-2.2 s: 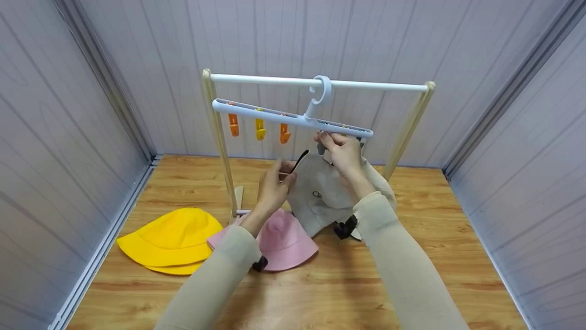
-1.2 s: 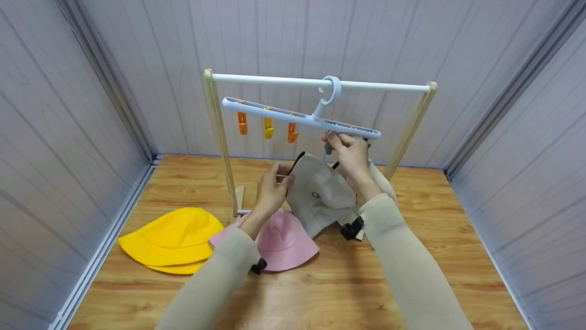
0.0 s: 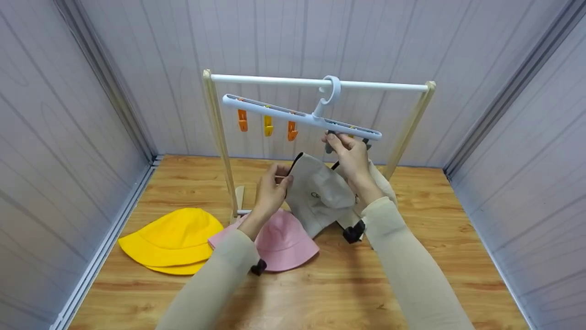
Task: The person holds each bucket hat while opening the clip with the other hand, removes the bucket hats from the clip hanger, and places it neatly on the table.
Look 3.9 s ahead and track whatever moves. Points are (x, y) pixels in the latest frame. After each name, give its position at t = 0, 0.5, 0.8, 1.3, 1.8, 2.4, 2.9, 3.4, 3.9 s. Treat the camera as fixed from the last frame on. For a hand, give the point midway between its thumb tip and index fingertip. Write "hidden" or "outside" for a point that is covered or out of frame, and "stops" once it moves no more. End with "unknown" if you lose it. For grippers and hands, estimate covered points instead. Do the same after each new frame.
right hand: (324, 133) (324, 134) (324, 134) (324, 135) (326, 135) (331, 140) (344, 153) (358, 170) (360, 187)

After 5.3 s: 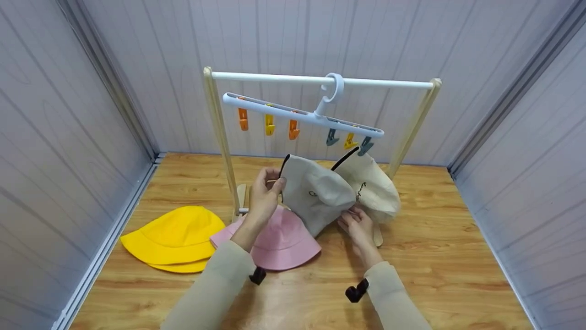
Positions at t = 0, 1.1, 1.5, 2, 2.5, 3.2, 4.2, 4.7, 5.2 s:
gray bucket hat with Smile logo: (316, 193) (325, 197) (326, 208) (331, 224) (332, 236) (336, 240) (344, 242) stops
left hand: (280, 175) (277, 185) (274, 200) (279, 221) (282, 236) (290, 247) (301, 257) stops
right hand: (342, 208) (365, 198) (366, 204) (369, 211) (368, 220) (365, 216) stops

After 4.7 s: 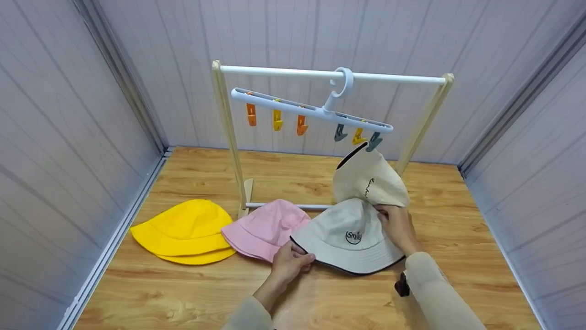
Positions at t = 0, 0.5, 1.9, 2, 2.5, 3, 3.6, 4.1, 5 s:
left hand: (306, 254) (306, 255) (306, 199) (309, 193) (323, 171) (336, 163) (348, 156) stops
right hand: (375, 209) (374, 209) (390, 183) (392, 180) (399, 167) (402, 165) (402, 166) (401, 166) (391, 150)

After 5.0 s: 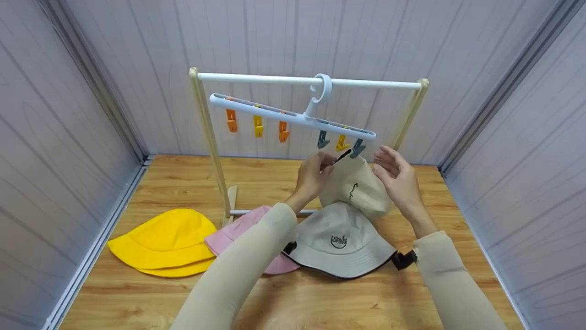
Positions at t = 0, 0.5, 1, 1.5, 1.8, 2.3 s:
right hand: (373, 155) (368, 149) (364, 149) stops

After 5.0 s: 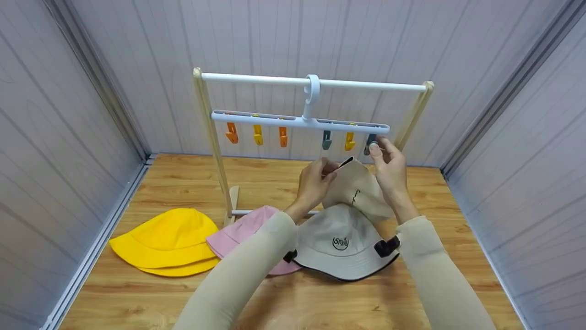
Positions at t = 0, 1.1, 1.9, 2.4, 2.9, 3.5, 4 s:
cream bucket hat with script lettering: (356, 191) (357, 191) (357, 191) (356, 190) (355, 191) (349, 184) (349, 178)
left hand: (334, 168) (333, 168) (332, 169) (329, 168) (330, 169) (323, 164) (311, 160)
right hand: (370, 138) (390, 154) (403, 192) (390, 204) (382, 210) (375, 199) (382, 182)

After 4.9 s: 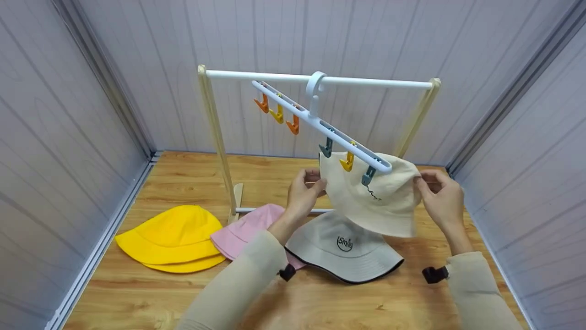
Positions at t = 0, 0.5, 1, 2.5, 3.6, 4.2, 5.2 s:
cream bucket hat with script lettering: (374, 194) (389, 207) (412, 224) (426, 241) (417, 243) stops
left hand: (321, 174) (336, 195) (359, 222) (387, 250) (385, 258) (387, 259) (362, 245)
right hand: (414, 175) (427, 180) (441, 190) (440, 205) (423, 209) (422, 211) (426, 199)

